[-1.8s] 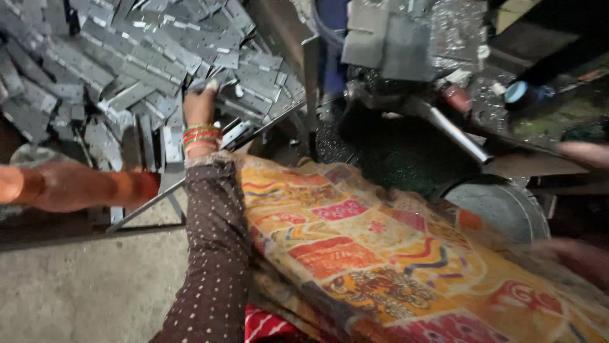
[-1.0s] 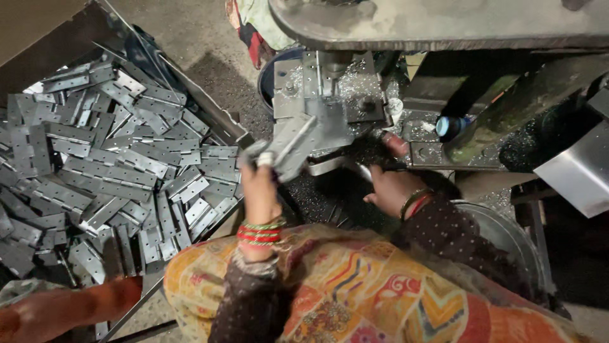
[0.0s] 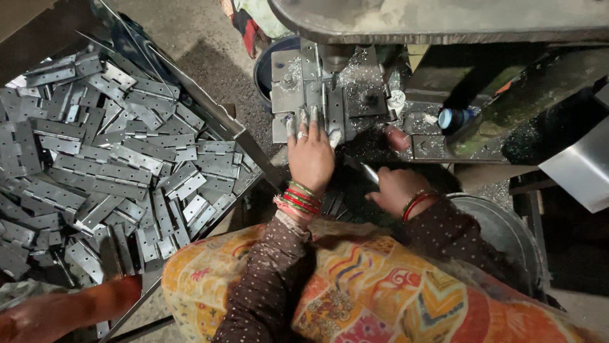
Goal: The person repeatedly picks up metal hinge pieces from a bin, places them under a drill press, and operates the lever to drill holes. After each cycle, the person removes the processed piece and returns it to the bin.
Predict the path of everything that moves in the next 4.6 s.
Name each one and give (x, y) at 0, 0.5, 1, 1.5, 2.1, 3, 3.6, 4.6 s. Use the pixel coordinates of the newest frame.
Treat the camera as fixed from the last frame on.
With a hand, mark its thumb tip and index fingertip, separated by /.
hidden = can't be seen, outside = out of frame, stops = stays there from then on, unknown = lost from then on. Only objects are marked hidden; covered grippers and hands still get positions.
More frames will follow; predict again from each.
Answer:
drill press lever handle: (365, 171) (363, 193) (368, 192) (373, 195) (372, 193) (360, 179) (364, 182) (365, 178)
steel hinge: (323, 107) (322, 105) (320, 93) (326, 82) (325, 71) (336, 138) (312, 117) (327, 98)
left hand: (325, 143)/(318, 132) (326, 140)/(320, 129) (326, 120)/(318, 116) (330, 110)/(327, 102) (327, 101)/(324, 102) (322, 149)/(319, 144) (313, 143)/(295, 115) (333, 127)/(323, 117)
right hand: (370, 198)/(387, 185) (372, 216)/(384, 201) (373, 216)/(384, 206) (377, 216)/(388, 209) (380, 219)/(386, 201) (376, 207)/(390, 196) (378, 211)/(394, 200) (380, 211)/(396, 203)

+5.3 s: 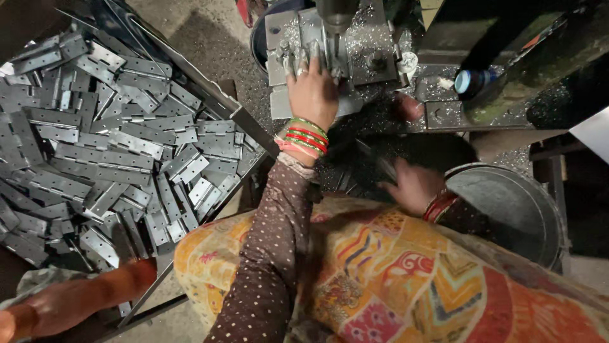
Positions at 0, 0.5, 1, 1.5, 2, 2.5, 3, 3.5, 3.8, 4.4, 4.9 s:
drill press lever handle: (371, 156) (369, 154) (367, 167) (370, 154) (370, 150) (375, 150) (371, 151) (373, 152) (374, 155) (376, 161) (358, 161)
steel hinge: (324, 53) (323, 46) (320, 43) (306, 40) stops
steel hinge: hidden hidden hidden hidden (211, 131) (211, 131) (211, 131) (210, 132) (207, 130) (190, 145) (280, 118)
left hand: (332, 84)/(326, 81) (325, 83)/(322, 76) (320, 90)/(318, 81) (254, 192)/(247, 180) (208, 166)/(182, 148) (209, 154)/(181, 142) (203, 149)/(191, 133) (213, 154)/(210, 131) (214, 146)/(212, 132) (195, 170)/(173, 147) (260, 127)/(256, 89)
right hand: (385, 189)/(404, 180) (390, 188)/(408, 179) (381, 195)/(395, 189) (387, 186)/(407, 178) (389, 185)/(411, 177) (395, 186)/(417, 178) (393, 188)/(414, 179) (392, 190)/(414, 183) (393, 191)/(414, 184) (388, 193)/(405, 182) (378, 196)/(392, 184)

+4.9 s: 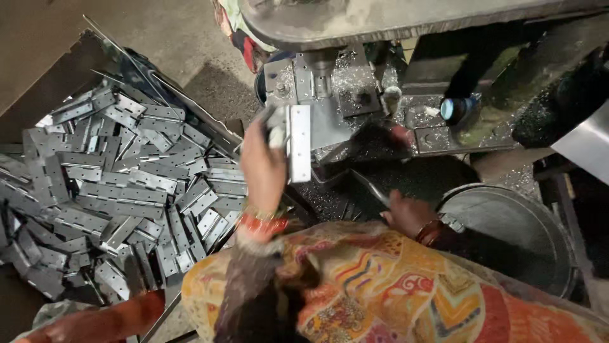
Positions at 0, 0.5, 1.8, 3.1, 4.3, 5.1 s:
steel hinge: (289, 143) (320, 119) (312, 103) (311, 92) (304, 139) (321, 123)
left hand: (272, 150)/(268, 118) (336, 139)/(316, 123) (323, 128)/(310, 121) (315, 119)/(310, 114) (315, 148)/(307, 147) (334, 151)/(321, 137)

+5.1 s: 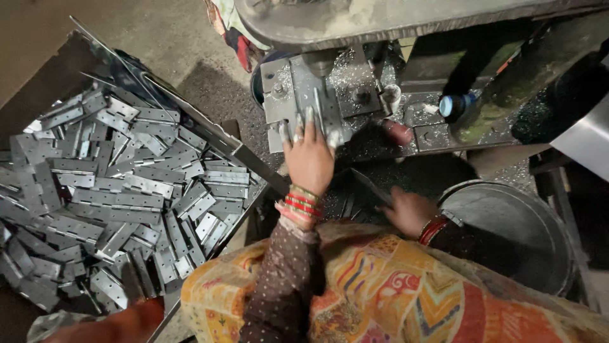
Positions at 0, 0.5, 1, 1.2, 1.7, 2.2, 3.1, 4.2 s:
drill press lever handle: (365, 182) (367, 187) (365, 181) (365, 176) (367, 177) (370, 185) (375, 170) (370, 178)
steel hinge: (318, 114) (315, 108) (308, 92) (311, 93) (314, 79) (309, 78) (308, 66) (308, 66)
steel hinge: hidden hidden hidden hidden hidden hidden (143, 194) (167, 160)
left hand: (331, 143)/(317, 129) (326, 141)/(311, 127) (319, 129)/(308, 122) (318, 119)/(310, 110) (320, 113)/(313, 104) (317, 118)/(314, 114) (179, 189)/(147, 184) (177, 200)/(156, 186)
right hand: (382, 210)/(396, 200) (379, 212)/(387, 202) (376, 211)/(388, 202) (380, 204)/(395, 194) (380, 205)/(394, 200) (383, 212)/(385, 197) (390, 201)/(411, 197) (380, 203)/(398, 198)

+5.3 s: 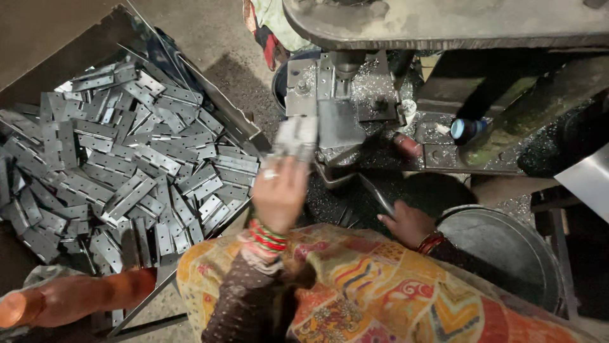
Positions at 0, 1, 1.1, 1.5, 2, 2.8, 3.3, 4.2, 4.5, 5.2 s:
drill press lever handle: (369, 186) (372, 193) (371, 196) (371, 200) (371, 191) (371, 199) (373, 203) (372, 187) (373, 192) (368, 184)
steel hinge: (296, 141) (333, 113) (331, 115) (331, 114) (333, 104) (333, 91) (334, 91) (333, 86) (345, 145) (310, 114)
left hand: (298, 170)/(299, 153) (333, 146)/(327, 139) (333, 146)/(327, 140) (333, 147)/(327, 136) (338, 126)/(329, 119) (335, 126)/(333, 123) (333, 127)/(330, 119) (333, 126)/(331, 120) (340, 168)/(339, 156) (316, 136)/(300, 117)

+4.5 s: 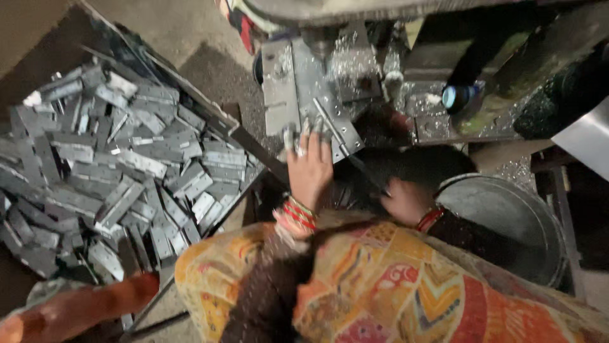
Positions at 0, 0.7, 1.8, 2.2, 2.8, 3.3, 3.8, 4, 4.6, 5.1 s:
drill press lever handle: (365, 172) (359, 164) (368, 165) (367, 175) (369, 177) (366, 172) (368, 173) (389, 171) (369, 160) (369, 159)
steel hinge: (330, 128) (292, 98) (319, 86) (316, 81) (321, 73) (315, 58) (310, 56) (326, 44) stops
left hand: (325, 152)/(323, 140) (298, 121)/(281, 102) (323, 117)/(314, 99) (320, 109)/(312, 93) (322, 113)/(320, 101) (315, 85)/(315, 83) (311, 89)/(311, 84) (294, 121)/(294, 111) (172, 184)/(154, 186) (168, 180)/(166, 179)
right hand: (373, 197)/(391, 193) (373, 196)/(393, 193) (383, 196)/(400, 191) (377, 200)/(391, 198) (379, 203)/(399, 198) (379, 202)/(398, 199) (376, 201)/(385, 189) (385, 196)/(399, 188) (386, 195)/(409, 194) (386, 194)/(409, 192)

